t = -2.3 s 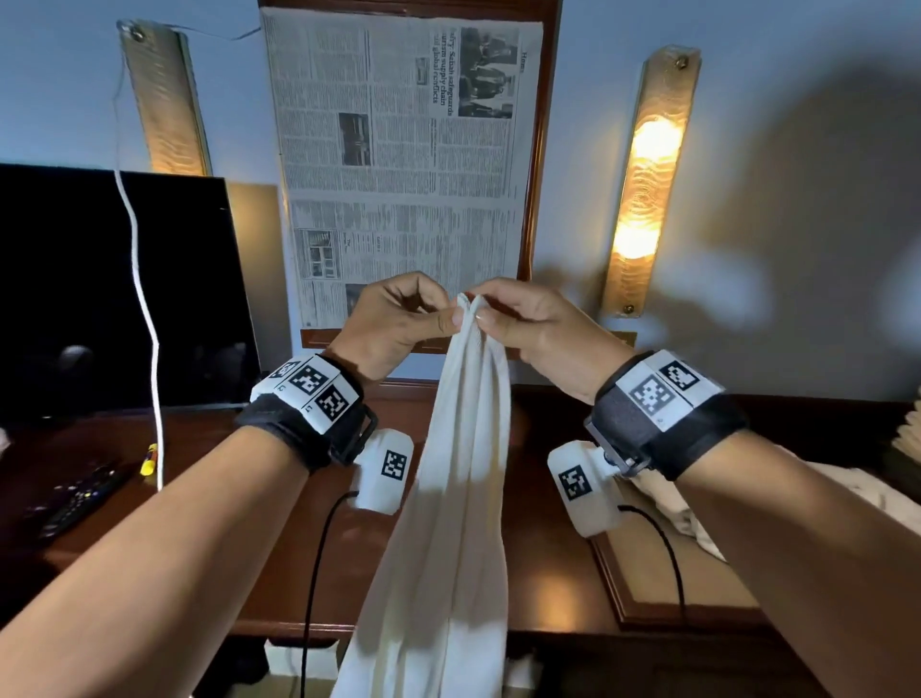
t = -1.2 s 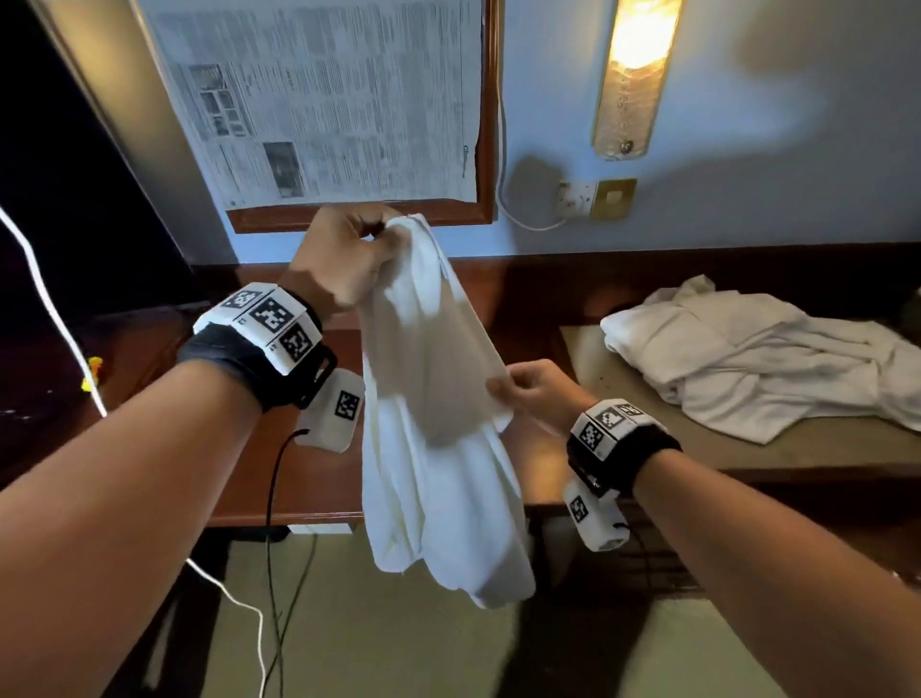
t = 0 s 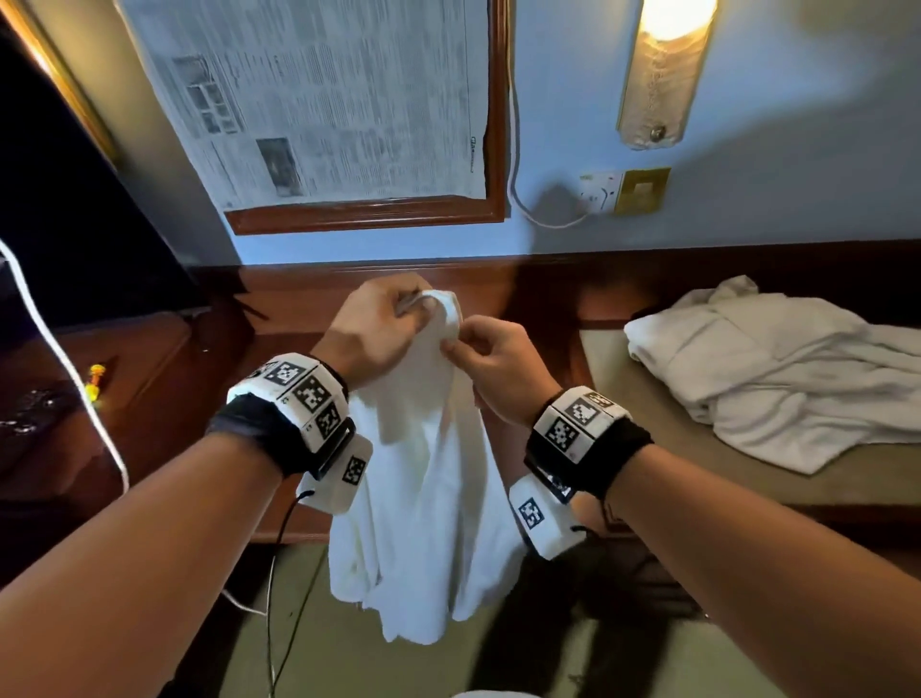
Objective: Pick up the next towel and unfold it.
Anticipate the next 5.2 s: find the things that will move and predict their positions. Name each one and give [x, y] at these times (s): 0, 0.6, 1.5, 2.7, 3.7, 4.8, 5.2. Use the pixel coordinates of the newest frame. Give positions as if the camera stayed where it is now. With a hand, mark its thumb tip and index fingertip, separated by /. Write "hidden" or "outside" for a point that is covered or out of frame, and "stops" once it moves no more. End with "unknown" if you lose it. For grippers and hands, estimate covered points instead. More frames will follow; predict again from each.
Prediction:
white towel with gold hotel lettering: [423, 475] [390, 453] [413, 497] [458, 436] [461, 447] [456, 488] [410, 502]
left hand: [434, 298]/[435, 310] [340, 265]/[343, 285] [442, 320]/[442, 340] [398, 280]/[396, 283] [416, 362]/[415, 375] [422, 355]/[417, 375] [398, 371]/[404, 376]
right hand: [441, 339]/[454, 353] [493, 485]/[499, 492] [508, 419]/[505, 388] [493, 174]/[518, 202] [507, 158]/[536, 186] [453, 290]/[457, 298] [435, 373]/[427, 373]

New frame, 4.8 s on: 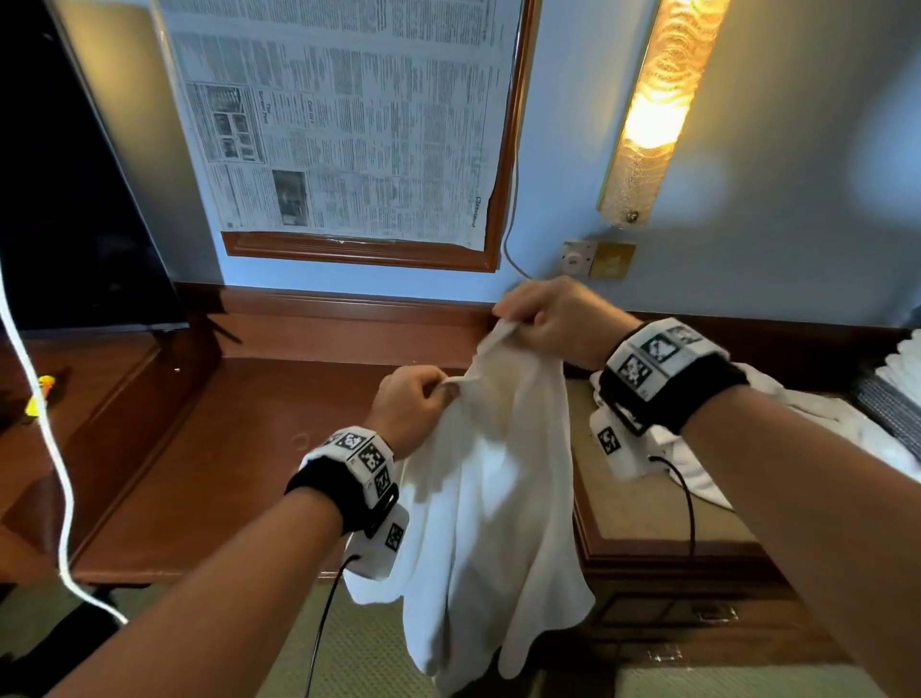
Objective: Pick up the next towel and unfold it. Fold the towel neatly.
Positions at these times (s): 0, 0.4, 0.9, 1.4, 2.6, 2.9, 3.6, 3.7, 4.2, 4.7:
white towel with gold hotel lettering: [489, 511] [445, 524] [454, 471] [487, 524] [362, 637] [376, 599] [370, 480] [378, 457] [400, 457] [396, 457]
left hand: [453, 385]/[449, 403] [441, 397]/[444, 403] [359, 456]/[360, 461] [312, 471]/[320, 459] [129, 514]/[133, 512] [100, 497]/[119, 493] [148, 374]/[164, 366] [169, 349]/[188, 346] [328, 405]/[308, 389] [337, 432]/[327, 409]
right hand: [502, 328]/[501, 335] [469, 402]/[460, 402] [482, 308]/[473, 305] [602, 382]/[602, 379] [630, 560]/[630, 553] [650, 520]/[635, 511] [598, 403]/[592, 387] [582, 374]/[579, 361] [493, 415]/[500, 405] [474, 437]/[489, 416]

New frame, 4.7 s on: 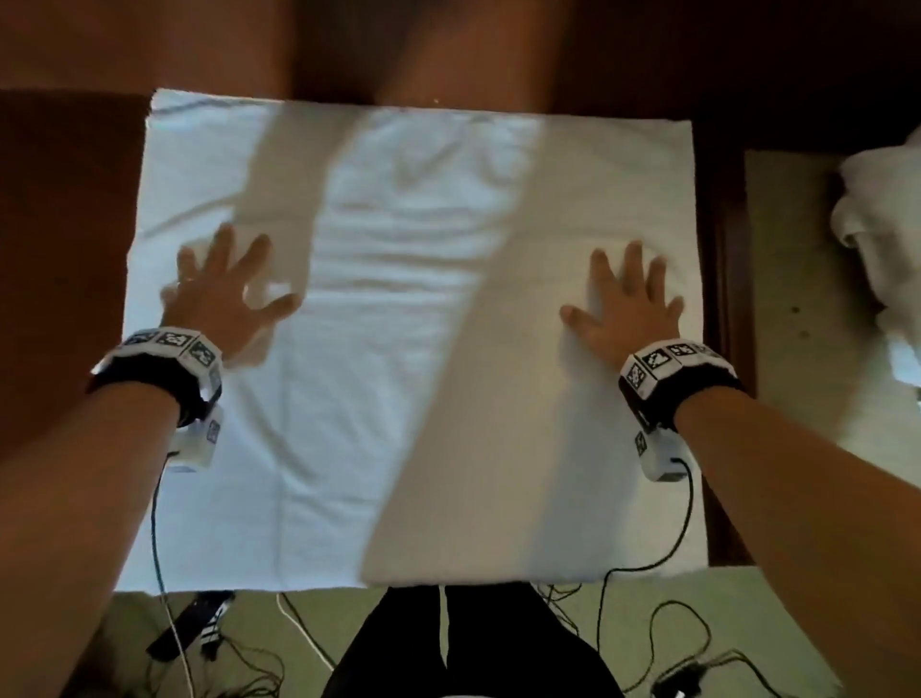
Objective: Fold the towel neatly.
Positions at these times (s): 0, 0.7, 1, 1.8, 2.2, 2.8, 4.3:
white towel with gold hotel lettering: [417, 353] [402, 359] [397, 351] [398, 335] [392, 350] [392, 372] [412, 330]
left hand: [298, 305]/[265, 243] [304, 340]/[270, 267] [310, 430]/[272, 358] [322, 423]/[280, 348] [274, 566]/[246, 490] [230, 616]/[282, 539] [183, 349]/[189, 299]
right hand: [566, 311]/[598, 256] [551, 339]/[583, 286] [551, 432]/[588, 370] [542, 420]/[579, 357] [593, 536]/[618, 477] [643, 603]/[581, 534] [642, 362]/[638, 320]

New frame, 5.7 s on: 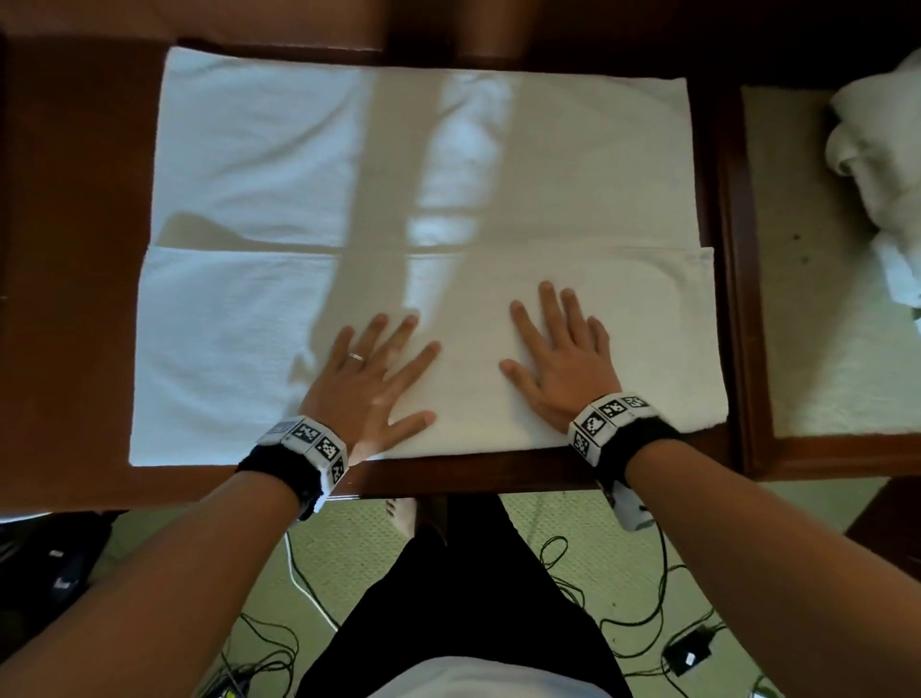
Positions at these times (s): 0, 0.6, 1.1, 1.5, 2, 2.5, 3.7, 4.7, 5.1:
white towel with gold hotel lettering: [427, 266] [434, 272] [439, 308] [442, 302] [443, 291] [432, 307] [425, 333] [431, 308] [437, 310]
left hand: [429, 412]/[430, 342] [348, 384]/[321, 304] [318, 285]/[299, 251] [333, 149]/[319, 92] [301, 117]/[296, 109] [247, 171]/[211, 175] [315, 441]/[345, 401] [318, 409]/[294, 351] [297, 424]/[285, 373]
right hand: [510, 362]/[520, 306] [526, 374]/[543, 308] [573, 287]/[578, 274] [602, 150]/[594, 112] [623, 116]/[620, 103] [655, 129]/[656, 145] [653, 412]/[616, 367] [619, 401]/[598, 345] [567, 401]/[548, 354]

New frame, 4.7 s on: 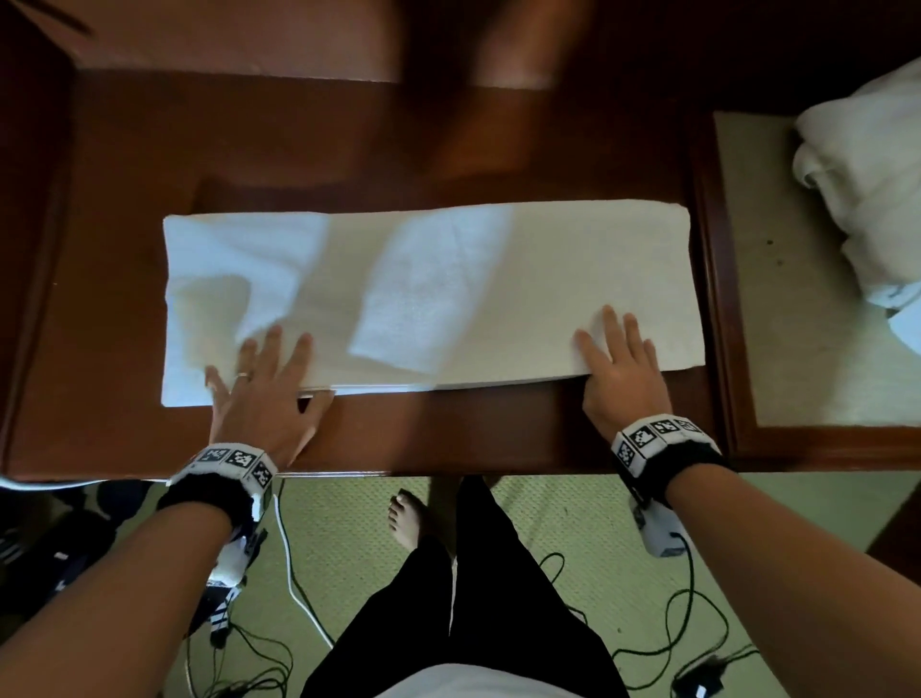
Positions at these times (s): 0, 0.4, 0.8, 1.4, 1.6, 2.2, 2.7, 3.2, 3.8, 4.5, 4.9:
white towel with gold hotel lettering: [432, 299] [437, 300] [437, 299] [418, 305] [416, 305] [387, 307] [513, 236] [559, 222] [538, 255] [537, 272] [533, 278]
left hand: [325, 388]/[306, 335] [305, 398]/[296, 355] [369, 368]/[359, 319] [407, 337]/[380, 285] [408, 336]/[381, 288] [375, 328]/[345, 285] [395, 309]/[374, 276] [428, 312]/[412, 308] [414, 319]/[446, 287] [415, 359]/[433, 332] [401, 359]/[421, 339]
right hand: [607, 388]/[587, 337] [556, 385]/[539, 343] [476, 364]/[471, 317] [452, 329]/[457, 281] [582, 305]/[602, 262] [627, 311]/[648, 309] [769, 70]/[784, 62] [613, 184]/[608, 187] [558, 374]/[551, 353] [568, 418]/[577, 399] [575, 434]/[569, 408]

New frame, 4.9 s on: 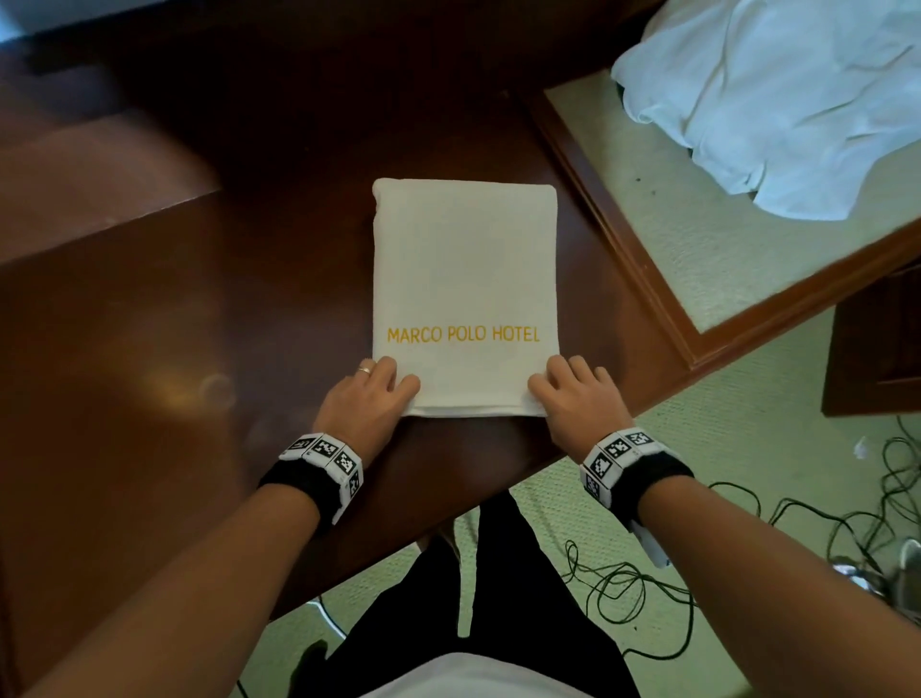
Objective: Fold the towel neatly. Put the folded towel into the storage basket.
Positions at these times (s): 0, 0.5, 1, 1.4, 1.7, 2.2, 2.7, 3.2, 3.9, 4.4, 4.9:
white towel with gold hotel lettering: [465, 299] [468, 294] [469, 295] [472, 295] [473, 300] [469, 306] [508, 269] [843, 98] outside outside outside
left hand: [383, 425]/[393, 400] [451, 365]/[435, 310] [436, 280]/[417, 231] [440, 270]/[411, 220] [446, 329]/[425, 276] [434, 348]/[402, 353] [460, 253]/[433, 261] [826, 41]/[756, 51] outside outside outside
right hand: [564, 415]/[549, 396] [476, 354]/[485, 314] [495, 290]/[504, 253] [510, 270]/[530, 232] [514, 334]/[526, 288] [514, 341]/[547, 340] [560, 264]/[590, 265] outside outside outside outside

